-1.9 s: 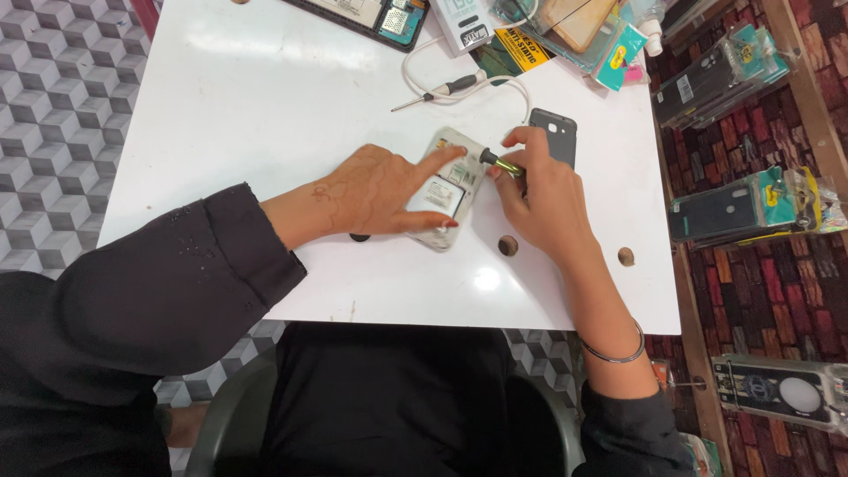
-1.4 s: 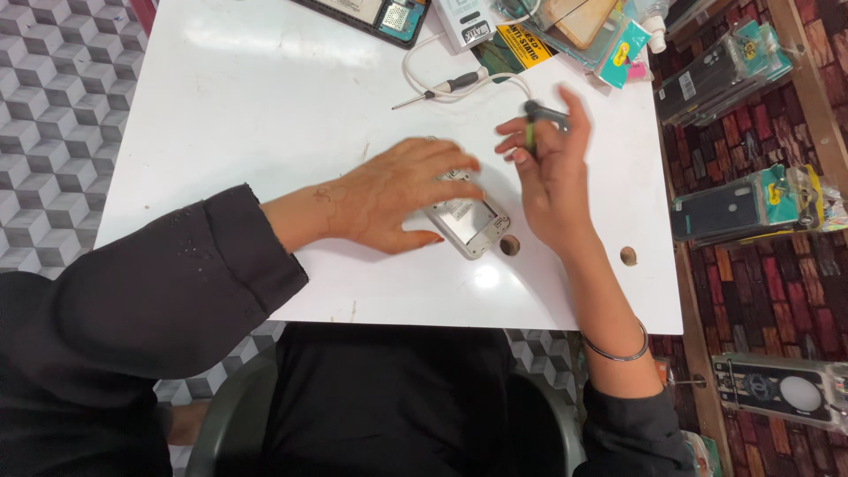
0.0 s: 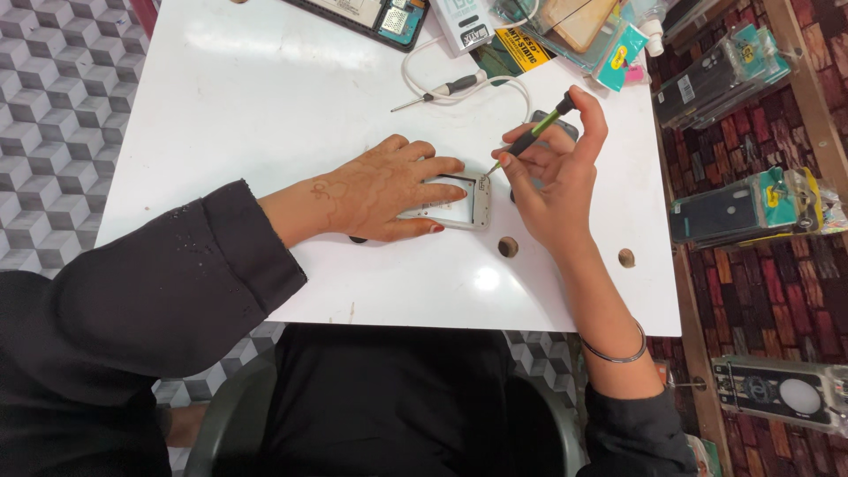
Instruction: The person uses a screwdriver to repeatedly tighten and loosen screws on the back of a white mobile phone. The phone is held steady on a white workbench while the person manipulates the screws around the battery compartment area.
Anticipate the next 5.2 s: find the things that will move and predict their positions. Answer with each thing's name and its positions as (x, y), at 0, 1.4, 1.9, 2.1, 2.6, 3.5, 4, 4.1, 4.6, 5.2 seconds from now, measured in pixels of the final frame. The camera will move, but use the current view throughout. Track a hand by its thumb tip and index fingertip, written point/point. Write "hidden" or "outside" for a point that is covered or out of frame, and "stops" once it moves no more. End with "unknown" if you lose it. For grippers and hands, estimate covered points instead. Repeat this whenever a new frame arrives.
left hand: (434, 232)/(459, 200) (434, 232)/(458, 201) (440, 245)/(462, 204) (440, 239)/(461, 201) (438, 236)/(462, 176) (442, 232)/(462, 166) (443, 233)/(453, 179) (445, 230)/(451, 179) (441, 232)/(452, 175) (444, 232)/(454, 173)
right hand: (510, 157)/(573, 99) (507, 150)/(558, 101) (517, 141)/(560, 102) (518, 137)/(567, 100) (530, 137)/(575, 100) (523, 142)/(568, 104) (522, 143)/(560, 110) (519, 143)/(556, 109) (522, 142)/(557, 107) (530, 138)/(567, 102)

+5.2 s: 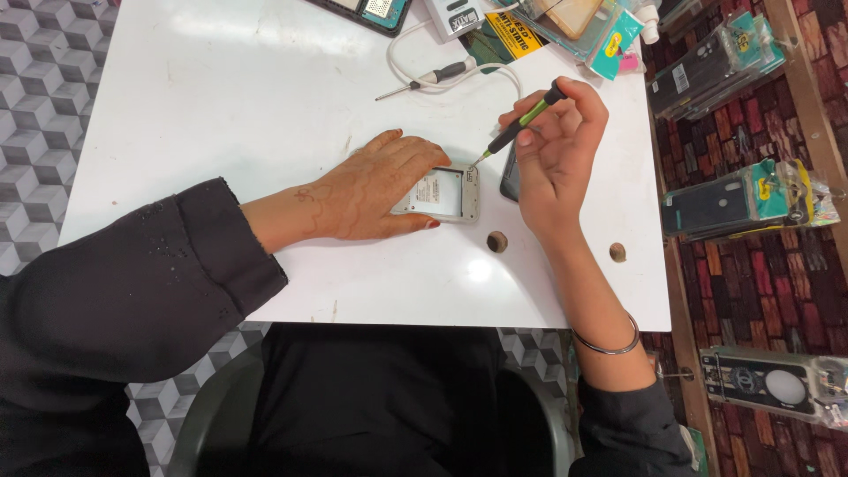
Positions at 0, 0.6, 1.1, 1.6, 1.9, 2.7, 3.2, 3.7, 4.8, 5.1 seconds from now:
left hand: (434, 228)/(444, 167) (431, 229)/(445, 170) (432, 230)/(446, 172) (432, 229)/(446, 174) (429, 231)/(442, 186) (432, 230)/(449, 192) (425, 232)/(442, 161) (376, 232)/(386, 151) (395, 224)/(382, 151) (397, 225)/(384, 152)
right hand: (523, 131)/(561, 93) (524, 127)/(561, 90) (516, 130)/(561, 95) (515, 131)/(558, 91) (508, 131)/(562, 93) (505, 133)/(559, 87) (514, 133)/(565, 95) (511, 132)/(560, 96) (516, 126)/(572, 91) (517, 128)/(576, 90)

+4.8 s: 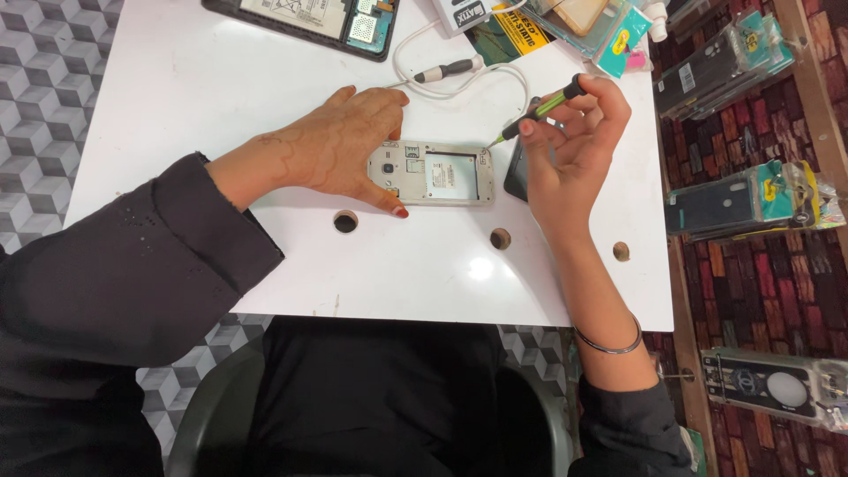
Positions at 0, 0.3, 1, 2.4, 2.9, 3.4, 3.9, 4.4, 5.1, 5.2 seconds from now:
white mobile phone with open back: (431, 174) (431, 173) (431, 174) (430, 176) (430, 180) (432, 184) stops
green and black screwdriver: (533, 115) (536, 112) (539, 118) (518, 144) (498, 150) (500, 160) (504, 178) (497, 179) (541, 139) (551, 135)
left hand: (399, 219)/(387, 145) (401, 220)/(389, 146) (401, 220)/(398, 145) (398, 221)/(399, 145) (393, 220)/(405, 147) (394, 220)/(410, 146) (393, 219)/(415, 148) (391, 220)/(412, 151) stops
right hand: (523, 122)/(580, 86) (524, 124)/(585, 86) (531, 118)/(592, 92) (490, 159)/(508, 111) (494, 164)/(489, 128) (501, 174)/(490, 141) (492, 188)/(491, 163) (494, 196)/(490, 172) (548, 172)/(541, 134) (554, 175)/(551, 137)

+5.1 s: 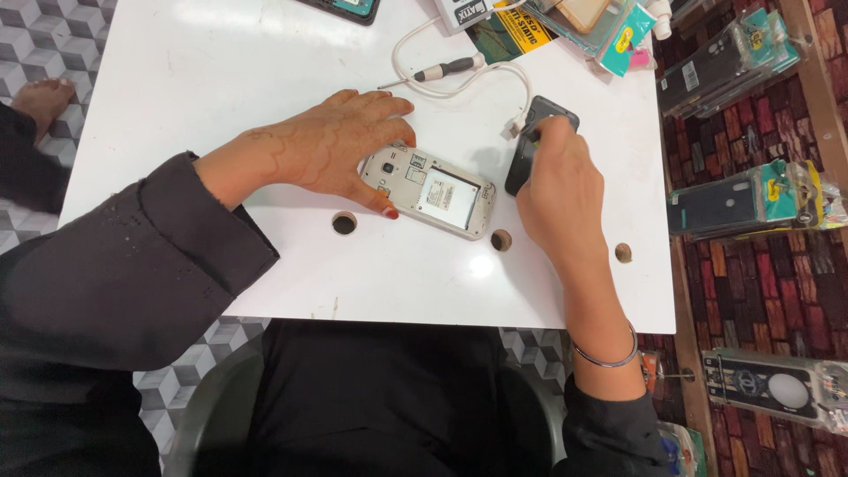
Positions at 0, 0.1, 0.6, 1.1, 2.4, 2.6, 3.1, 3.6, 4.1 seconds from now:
green and black screwdriver: (541, 138) (550, 134) (579, 139) (545, 133) (543, 131) (525, 129) stops
left hand: (389, 219)/(407, 149) (388, 219)/(405, 147) (386, 219)/(393, 145) (388, 223)/(386, 144) stops
right hand: (547, 172)/(540, 133) (553, 175)/(550, 136) (576, 172)/(600, 93) (511, 138)/(586, 106) (511, 131)/(589, 93) (497, 141)/(564, 88) (515, 142)/(564, 89) (526, 140)/(582, 96) (521, 142)/(569, 96)

